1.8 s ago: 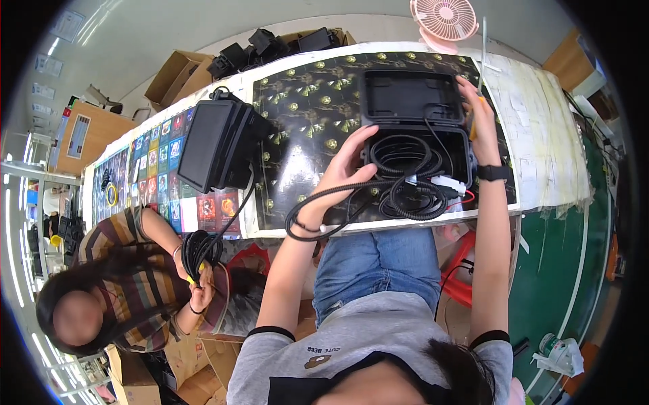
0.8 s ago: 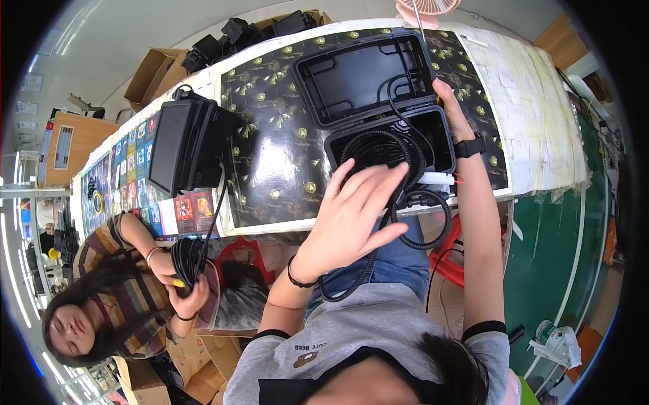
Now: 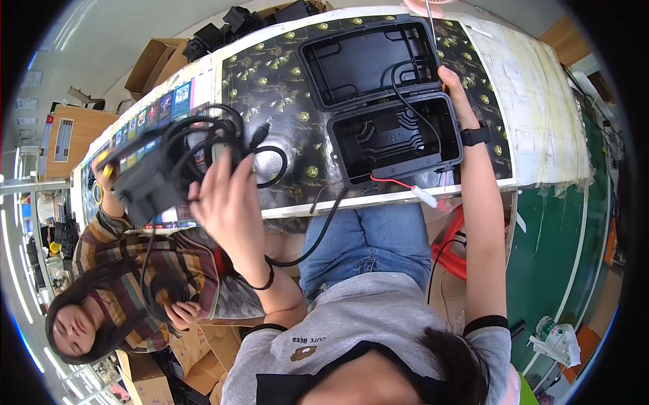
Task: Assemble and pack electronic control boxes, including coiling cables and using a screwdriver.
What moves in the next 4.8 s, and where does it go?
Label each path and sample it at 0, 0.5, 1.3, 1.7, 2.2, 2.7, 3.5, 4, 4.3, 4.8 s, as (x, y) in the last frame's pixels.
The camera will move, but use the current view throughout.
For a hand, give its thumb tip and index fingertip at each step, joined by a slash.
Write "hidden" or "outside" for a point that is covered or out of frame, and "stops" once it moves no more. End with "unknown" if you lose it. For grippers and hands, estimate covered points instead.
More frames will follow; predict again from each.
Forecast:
black hinged control box: (383, 104) (383, 104) (383, 104) (383, 104) (383, 104) (383, 104) (383, 104) (383, 104) (364, 105) (365, 110)
long yellow-handled screwdriver: (438, 61) (436, 61) (435, 58) (435, 54) (425, 57) stops
coiled black power cable: (208, 147) (230, 152) stops
red wire with white fuse holder: (422, 195) (422, 195) (407, 195) (341, 168) (332, 144) (374, 135) (372, 140) (358, 148) stops
left hand: (251, 177)/(246, 158) (338, 195)/(334, 180) (384, 195)/(386, 190) (331, 166)/(308, 153) (306, 165)/(310, 136) (385, 170)/(368, 139) (350, 186)/(345, 165) (358, 177)/(343, 162) (362, 181)/(345, 155) (401, 186)/(403, 160)
right hand: (438, 64)/(418, 70) (436, 62)/(417, 69) (435, 63)/(418, 70) (435, 63)/(418, 70) (417, 73)/(416, 79) (416, 73)/(415, 77) (415, 72)/(416, 79) (414, 73)/(416, 80) stops

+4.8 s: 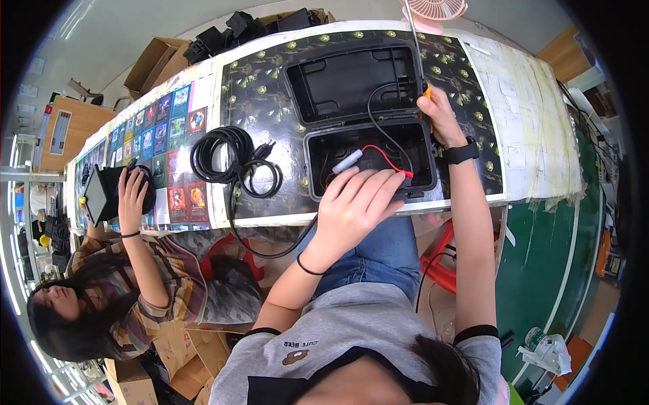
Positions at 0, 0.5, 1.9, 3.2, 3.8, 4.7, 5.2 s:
black hinged control box: (363, 124) (369, 130) (363, 133) (351, 154) (357, 156) (349, 162) (350, 155)
long yellow-handled screwdriver: (422, 71) (441, 74) (440, 81) (423, 85) (431, 85) (414, 92) (440, 91)
left hand: (394, 200)/(397, 174) (390, 200)/(404, 184) (345, 243)/(291, 102) (340, 254)/(269, 193) (334, 246)/(252, 191) (319, 231)/(250, 174) (349, 225)/(282, 190)
right hand: (413, 94)/(415, 99) (435, 115)/(415, 88) (425, 123)/(413, 86) (409, 132)/(395, 90) (412, 143)/(394, 87) (404, 136)/(385, 96) (413, 137)/(398, 86)

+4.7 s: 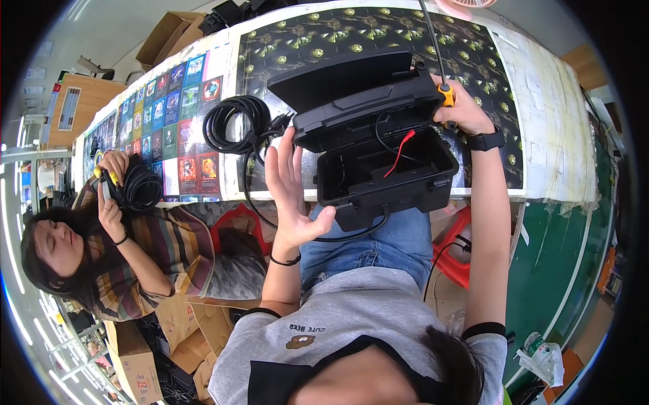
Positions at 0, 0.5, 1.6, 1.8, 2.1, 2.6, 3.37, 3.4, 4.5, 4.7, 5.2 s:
black hinged control box: (373, 137) (377, 129) (373, 109) (373, 109) (371, 104) (370, 93) (371, 88) stops
long yellow-handled screwdriver: (441, 73) (468, 75) (466, 64) (468, 62) (464, 59) (456, 55) (444, 60) (444, 60) (447, 56) stops
left hand: (336, 208)/(266, 142) (367, 204)/(301, 160) (359, 151)/(292, 99) (357, 149)/(292, 100) (354, 137)/(300, 96) (343, 120)/(306, 98) (344, 115)/(314, 93) (344, 115)/(314, 93) (345, 121)/(306, 73) (347, 124)/(333, 106) (334, 112)/(315, 90)
right hand: (429, 117)/(411, 74) (438, 118)/(426, 66) (442, 73)/(432, 54) (442, 72)/(432, 55) (440, 68)/(430, 56) (447, 76)/(428, 44) (430, 103)/(422, 45) stops

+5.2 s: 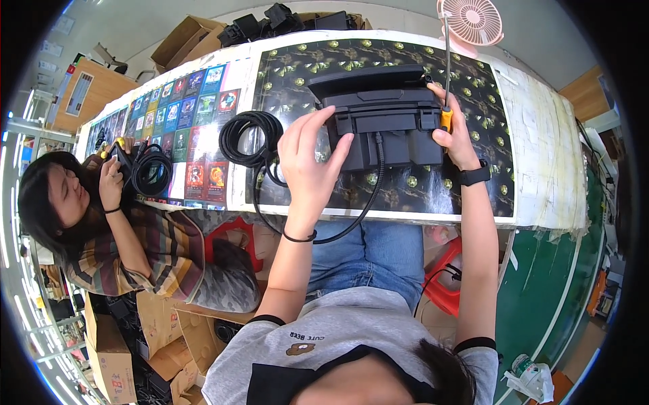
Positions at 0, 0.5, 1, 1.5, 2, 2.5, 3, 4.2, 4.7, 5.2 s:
left hand: (345, 137)/(331, 115) (346, 136)/(331, 107) (347, 136)/(325, 109) (345, 129)/(322, 101) (348, 117)/(336, 104) (365, 146)/(340, 109) (347, 123)/(322, 93) (373, 160)/(340, 111) (360, 167)/(347, 116) (361, 165)/(349, 120)
right hand: (431, 131)/(428, 84) (430, 132)/(426, 85) (429, 129)/(424, 84) (430, 130)/(425, 87) (430, 130)/(427, 85) (426, 122)/(423, 83) (428, 125)/(423, 85) (429, 130)/(423, 89) (429, 120)/(420, 85) (428, 118)/(421, 84)

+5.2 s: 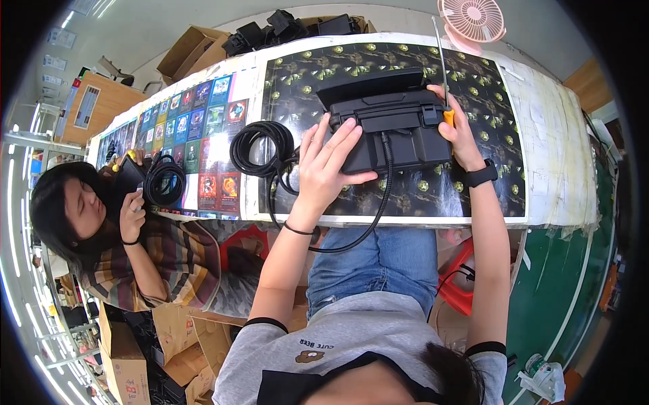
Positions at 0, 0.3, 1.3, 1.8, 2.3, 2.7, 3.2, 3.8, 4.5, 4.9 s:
black hinged control box: (385, 120) (386, 120) (386, 121) (383, 124) (380, 125) (358, 94) (347, 84) (344, 85) (351, 80) (337, 71)
long yellow-handled screwdriver: (445, 93) (446, 93) (440, 92) (438, 93) (440, 95) (469, 95) (472, 97) (474, 99) (461, 90) (430, 89)
left hand: (372, 172)/(358, 128) (374, 175)/(357, 129) (425, 157)/(421, 99) (442, 154)/(438, 100) (429, 166)/(441, 108) (422, 117)/(411, 59) (416, 90)/(394, 44) (410, 83)/(401, 48) (358, 58)/(355, 39) (350, 67)/(333, 40)
right hand: (437, 122)/(428, 86) (441, 123)/(429, 88) (438, 125)/(423, 88) (432, 126)/(426, 86) (435, 126)/(427, 87) (450, 97)/(449, 89) (464, 94)/(453, 92) (466, 94)/(455, 93) (453, 103)/(453, 77) (433, 116)/(431, 85)

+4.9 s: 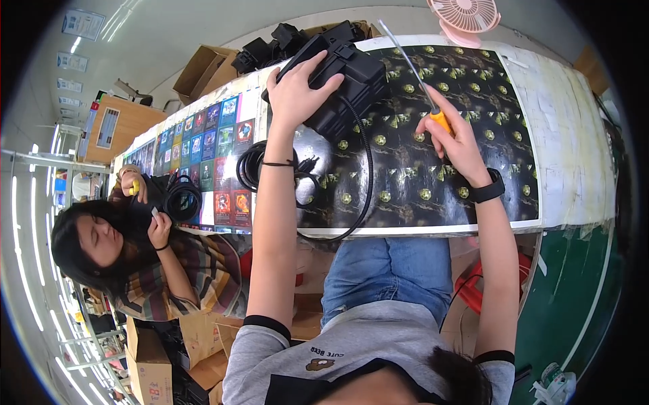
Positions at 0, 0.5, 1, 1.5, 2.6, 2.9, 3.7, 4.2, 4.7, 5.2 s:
black hinged control box: (330, 84) (332, 86) (331, 86) (327, 86) (329, 85) (324, 85) (318, 90) (316, 90) stops
long yellow-handled screwdriver: (424, 91) (420, 92) (412, 90) (410, 105) (394, 111) (393, 115) (393, 120) (382, 123) stops
left hand: (341, 79)/(323, 53) (337, 87)/(320, 53) (334, 66)/(318, 57) (300, 60)/(293, 52) (299, 67)/(287, 54) (294, 71)/(282, 55) (282, 92)/(274, 63) (282, 92)/(281, 65) (280, 92)/(288, 65) (282, 89)/(289, 65)
right hand: (430, 120)/(425, 86) (434, 124)/(423, 93) (438, 124)/(428, 100) (440, 123)/(432, 111) (420, 133)/(417, 113) (415, 139)/(413, 114) (424, 140)/(418, 117) (415, 144)/(406, 125) (411, 146)/(404, 131) (411, 144)/(404, 130)

